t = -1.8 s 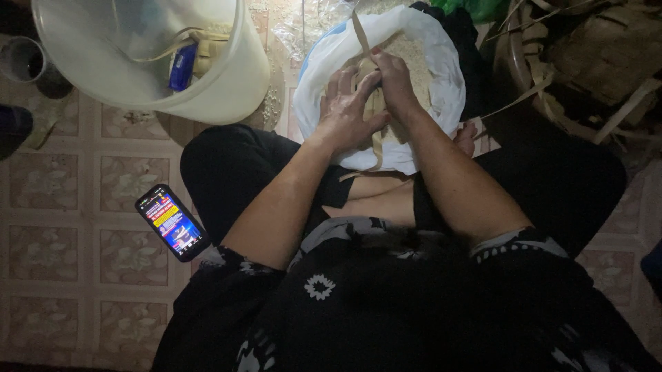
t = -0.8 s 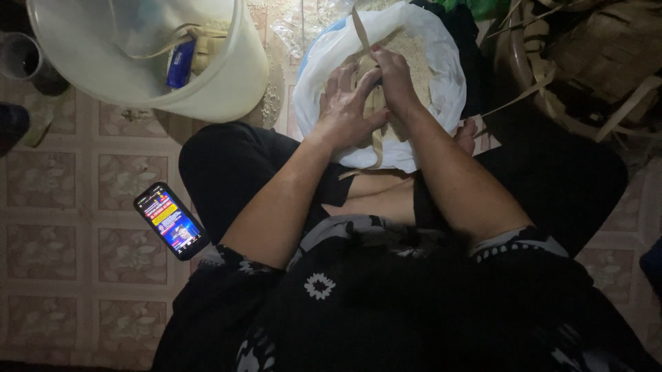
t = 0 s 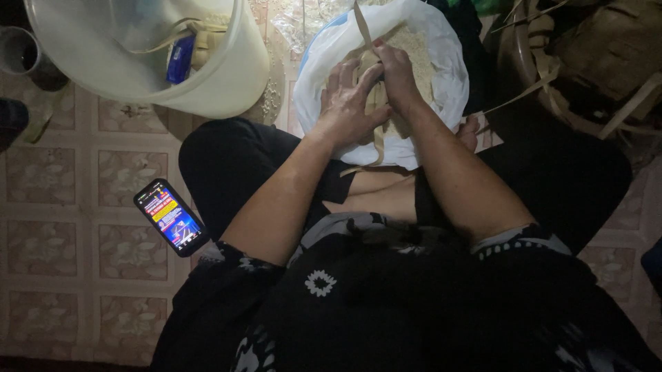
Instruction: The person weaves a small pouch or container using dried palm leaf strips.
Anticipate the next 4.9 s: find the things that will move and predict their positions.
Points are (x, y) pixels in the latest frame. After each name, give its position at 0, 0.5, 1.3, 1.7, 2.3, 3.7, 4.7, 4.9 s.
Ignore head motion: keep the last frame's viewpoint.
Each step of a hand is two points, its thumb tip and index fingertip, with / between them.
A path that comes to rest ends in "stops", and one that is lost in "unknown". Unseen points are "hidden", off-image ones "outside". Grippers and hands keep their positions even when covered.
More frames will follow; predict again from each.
right hand: (382, 46)/(366, 62) (382, 47)/(368, 54) (380, 44)/(367, 64) (380, 48)/(366, 54) (380, 51)/(368, 53) (375, 70)/(363, 79) (380, 42)/(376, 43) (382, 43)/(376, 42)

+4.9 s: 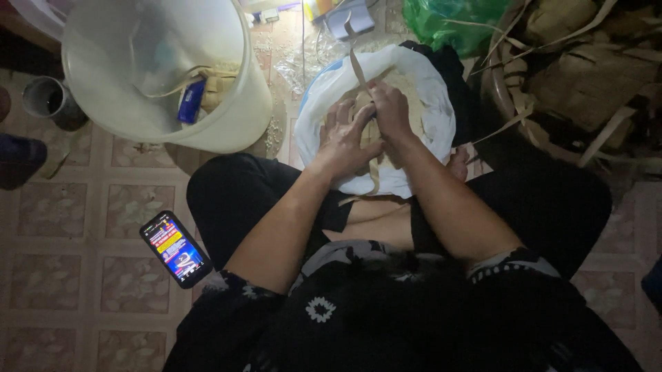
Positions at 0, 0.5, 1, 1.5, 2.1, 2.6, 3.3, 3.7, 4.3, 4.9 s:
left hand: (386, 146)/(374, 107) (386, 144)/(377, 102) (385, 143)/(375, 95) (386, 144)/(376, 97) (385, 144)/(375, 98) (386, 146)/(373, 89) stops
right hand: (374, 87)/(369, 85) (378, 83)/(373, 84) (384, 82)/(378, 84) (406, 67)/(398, 69) (376, 90)/(372, 99) (411, 61)/(395, 71) (391, 74)/(388, 78) (414, 53)/(401, 57) (407, 66)/(401, 66) (381, 90)/(376, 95)

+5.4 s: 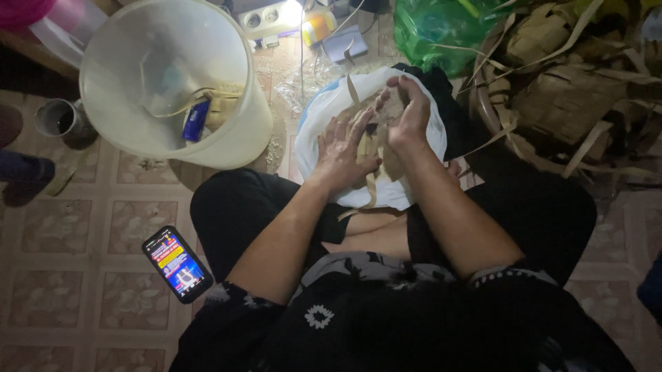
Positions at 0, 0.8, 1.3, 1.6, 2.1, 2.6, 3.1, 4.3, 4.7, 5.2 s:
right hand: (404, 76)/(392, 81) (374, 105)/(369, 108) (404, 70)/(394, 73) (393, 97)/(386, 96) (389, 84)/(376, 85) (374, 103)/(368, 100) (371, 102)/(363, 98) (366, 110)/(362, 101) (362, 110)/(358, 97) (361, 110)/(359, 101)

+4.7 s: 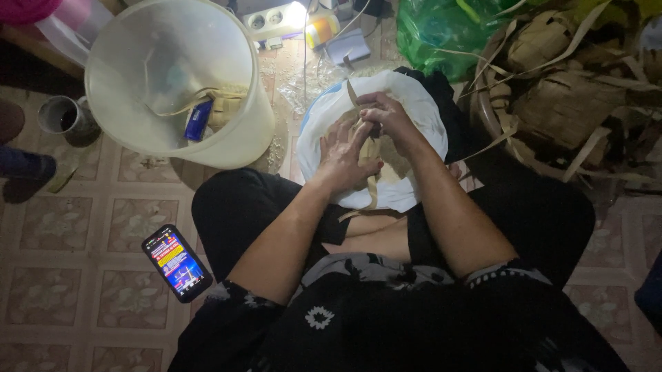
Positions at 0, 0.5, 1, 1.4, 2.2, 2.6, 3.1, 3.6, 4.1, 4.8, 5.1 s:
right hand: (363, 112)/(359, 99) (362, 111)/(359, 103) (360, 109)/(357, 104) (359, 107)/(356, 104) (362, 104)/(356, 115) stops

